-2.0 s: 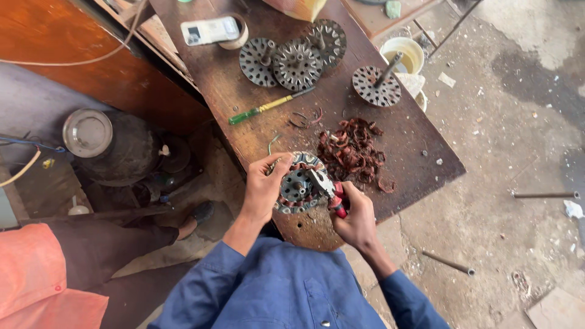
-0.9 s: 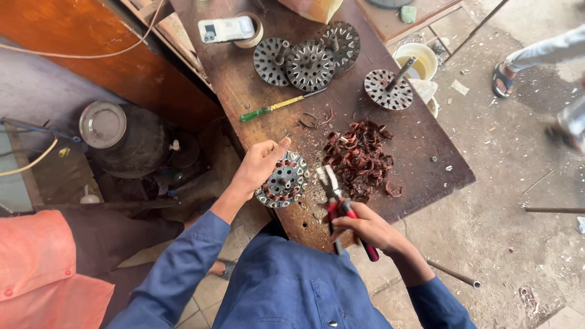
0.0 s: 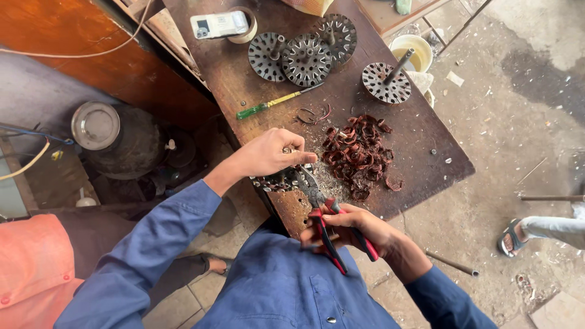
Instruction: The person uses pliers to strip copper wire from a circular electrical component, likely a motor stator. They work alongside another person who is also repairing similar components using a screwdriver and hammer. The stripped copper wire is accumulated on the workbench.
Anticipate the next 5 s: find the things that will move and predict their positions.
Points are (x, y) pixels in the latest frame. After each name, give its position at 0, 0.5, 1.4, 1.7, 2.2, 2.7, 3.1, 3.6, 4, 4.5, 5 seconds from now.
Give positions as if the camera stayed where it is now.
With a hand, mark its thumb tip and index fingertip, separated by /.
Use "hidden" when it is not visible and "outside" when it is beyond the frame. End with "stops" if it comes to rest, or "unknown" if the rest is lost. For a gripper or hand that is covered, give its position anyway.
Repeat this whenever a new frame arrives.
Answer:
round motor stator with copper windings: (282, 174) (294, 183) (282, 186) (291, 179) (306, 167) (302, 180) (290, 179) (293, 192) (300, 176) (302, 167) (294, 168)
pliers with red and black handles: (324, 210) (329, 201) (351, 168) (339, 166) (353, 174) (347, 183) (354, 192) (361, 189) (337, 215) (346, 210) (345, 206)
left hand: (313, 159)/(297, 162) (310, 150)/(300, 167) (307, 151)/(306, 148) (316, 144)/(311, 145) (291, 130)/(311, 145) (290, 147)/(301, 160) (265, 151)/(288, 158) (269, 168)/(287, 172) (290, 153)/(302, 154) (307, 148)/(315, 147) (302, 146)/(310, 142)
right hand: (327, 217)/(314, 219) (338, 219)/(334, 207) (331, 183)/(342, 166) (318, 178)/(327, 165) (337, 170)/(339, 168) (345, 180)/(339, 179) (347, 195)/(339, 190) (355, 203)/(343, 185) (336, 241)/(321, 220) (347, 220)/(332, 210) (334, 227)/(333, 215)

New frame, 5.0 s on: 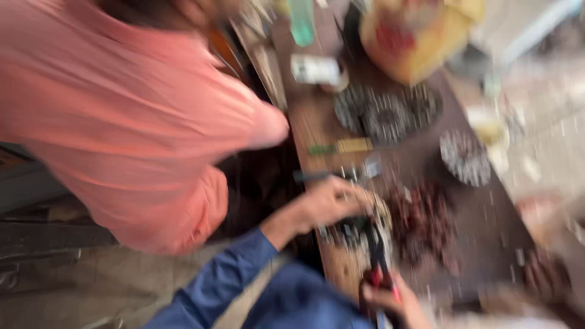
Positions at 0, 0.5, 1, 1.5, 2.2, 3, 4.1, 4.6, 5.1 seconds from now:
round motor stator with copper windings: (353, 222) (353, 222) (334, 209) (341, 224) (340, 228) (336, 232) (334, 236) (348, 238) (352, 233)
pliers with red and black handles: (380, 276) (369, 250) (392, 244) (385, 262) (374, 273) (366, 273) (357, 278) (360, 267) (371, 255)
left hand: (370, 205)/(375, 203) (349, 198)/(356, 205) (316, 188)/(327, 198) (345, 199)/(347, 203) (356, 204)/(353, 210) (355, 219)/(353, 222) (354, 222)/(353, 224) (358, 216)/(356, 215) (356, 208)/(358, 210)
right hand: (362, 293)/(364, 280) (373, 263)/(374, 258) (392, 255)/(391, 252) (381, 282)/(371, 256) (374, 293)/(362, 276) (368, 287)/(358, 273) (344, 292)/(348, 288) (363, 275)/(361, 270) (372, 265)/(379, 263)

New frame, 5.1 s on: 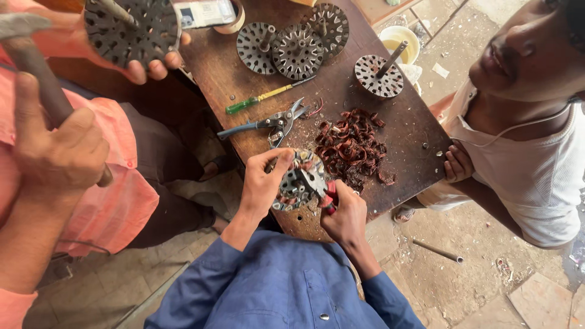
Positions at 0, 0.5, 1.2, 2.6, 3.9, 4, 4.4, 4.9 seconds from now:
round motor stator with copper windings: (296, 179) (278, 180) (290, 178) (303, 186) (247, 209) (252, 202) (284, 173) (304, 165)
pliers with red and black handles: (324, 192) (349, 189) (335, 179) (355, 174) (354, 199) (353, 199) (349, 194) (340, 202)
left hand: (291, 154)/(296, 155) (262, 147)/(268, 159) (308, 149)/(302, 129) (272, 171)/(287, 170) (222, 203)/(240, 194) (225, 200)/(244, 190) (261, 158)/(273, 157) (309, 160)/(313, 140)
right hand: (328, 200)/(333, 197) (334, 207)/(337, 197) (324, 182)/(322, 171) (331, 184)/(333, 170) (345, 194)/(340, 196) (345, 194)/(339, 196) (335, 205)/(328, 200) (334, 209)/(321, 203)

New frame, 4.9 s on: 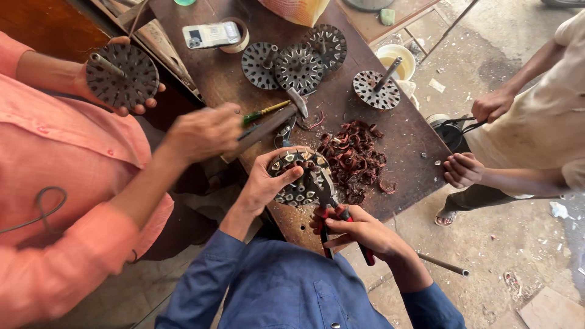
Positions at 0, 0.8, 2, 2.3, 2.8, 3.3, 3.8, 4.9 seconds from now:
round motor stator with copper windings: (298, 177) (297, 178) (301, 194) (301, 189) (302, 187) (295, 177) (285, 179) (305, 188)
pliers with red and black handles: (335, 213) (331, 223) (323, 210) (324, 206) (324, 205) (328, 207) (324, 224) (332, 202)
left hand: (302, 172)/(306, 154) (306, 185)/(316, 163) (296, 181)/(299, 171) (293, 177)/(299, 167) (292, 176)/(295, 163) (296, 177)/(295, 160) (282, 185)/(292, 166) (294, 184)/(303, 167)
right hand: (329, 220)/(316, 214) (327, 219)/(313, 233) (317, 214)/(323, 217) (315, 208)/(330, 210) (321, 219)/(324, 211) (325, 227)/(326, 197) (315, 233)/(316, 235) (325, 206)/(332, 198)

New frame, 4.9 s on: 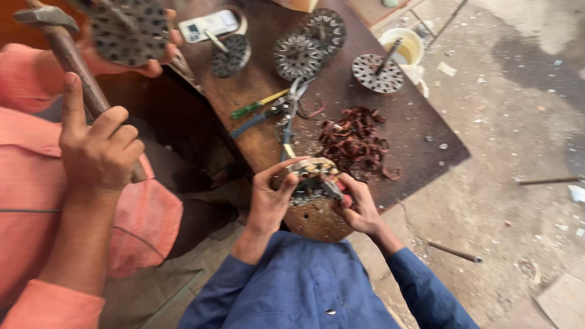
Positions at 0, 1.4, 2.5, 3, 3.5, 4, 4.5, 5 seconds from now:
round motor stator with copper windings: (309, 179) (277, 161) (282, 161) (290, 166) (289, 173) (285, 176) (300, 177) (286, 182)
pliers with red and black handles: (338, 193) (343, 190) (328, 204) (321, 207) (319, 217) (314, 200) (327, 187) (328, 210)
left hand: (296, 175)/(306, 158) (259, 149)/(264, 141) (301, 161)/(297, 151) (305, 160)/(307, 156) (302, 171)/(307, 163) (282, 159)/(289, 156) (281, 157)/(291, 164) (286, 172)/(294, 162)
right hand: (331, 197)/(338, 188) (333, 196)/(331, 196) (325, 204)/(318, 208) (320, 219)/(308, 215) (324, 248)/(312, 230) (323, 217)/(321, 206) (334, 199)/(337, 183) (330, 227)/(317, 214)

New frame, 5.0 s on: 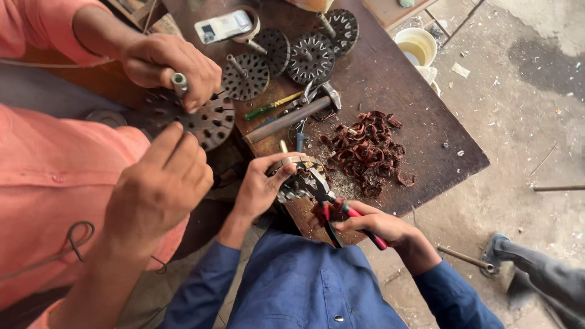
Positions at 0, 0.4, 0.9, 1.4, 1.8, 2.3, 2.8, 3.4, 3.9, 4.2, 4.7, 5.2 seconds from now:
round motor stator with copper windings: (295, 177) (299, 177) (308, 180) (304, 177) (305, 188) (299, 176) (303, 178) (303, 168) (303, 168) (306, 166) (304, 180) (304, 181)
pliers with red and black handles: (335, 207) (331, 190) (337, 184) (390, 174) (361, 193) (358, 188) (347, 198) (345, 196) (309, 152) (349, 197) (346, 203) (342, 209)
left hand: (296, 167)/(303, 157) (287, 152)/(295, 157) (288, 156)/(305, 163) (266, 159)/(275, 152) (306, 160)/(311, 165) (305, 145)/(299, 160) (303, 165)/(310, 156) (282, 130)/(307, 150) (281, 131)/(303, 142) (289, 134)/(299, 138) (300, 142)/(313, 159) (314, 154)/(315, 164)
right hand: (338, 225)/(324, 211) (344, 206)/(340, 190) (350, 188)/(350, 172) (368, 194)/(372, 173) (359, 200)/(345, 197) (354, 206)/(347, 196) (346, 211)/(345, 205) (344, 210)/(332, 199) (315, 167)/(301, 164) (349, 211)/(337, 202) (352, 217)/(333, 205) (344, 206)/(329, 212)

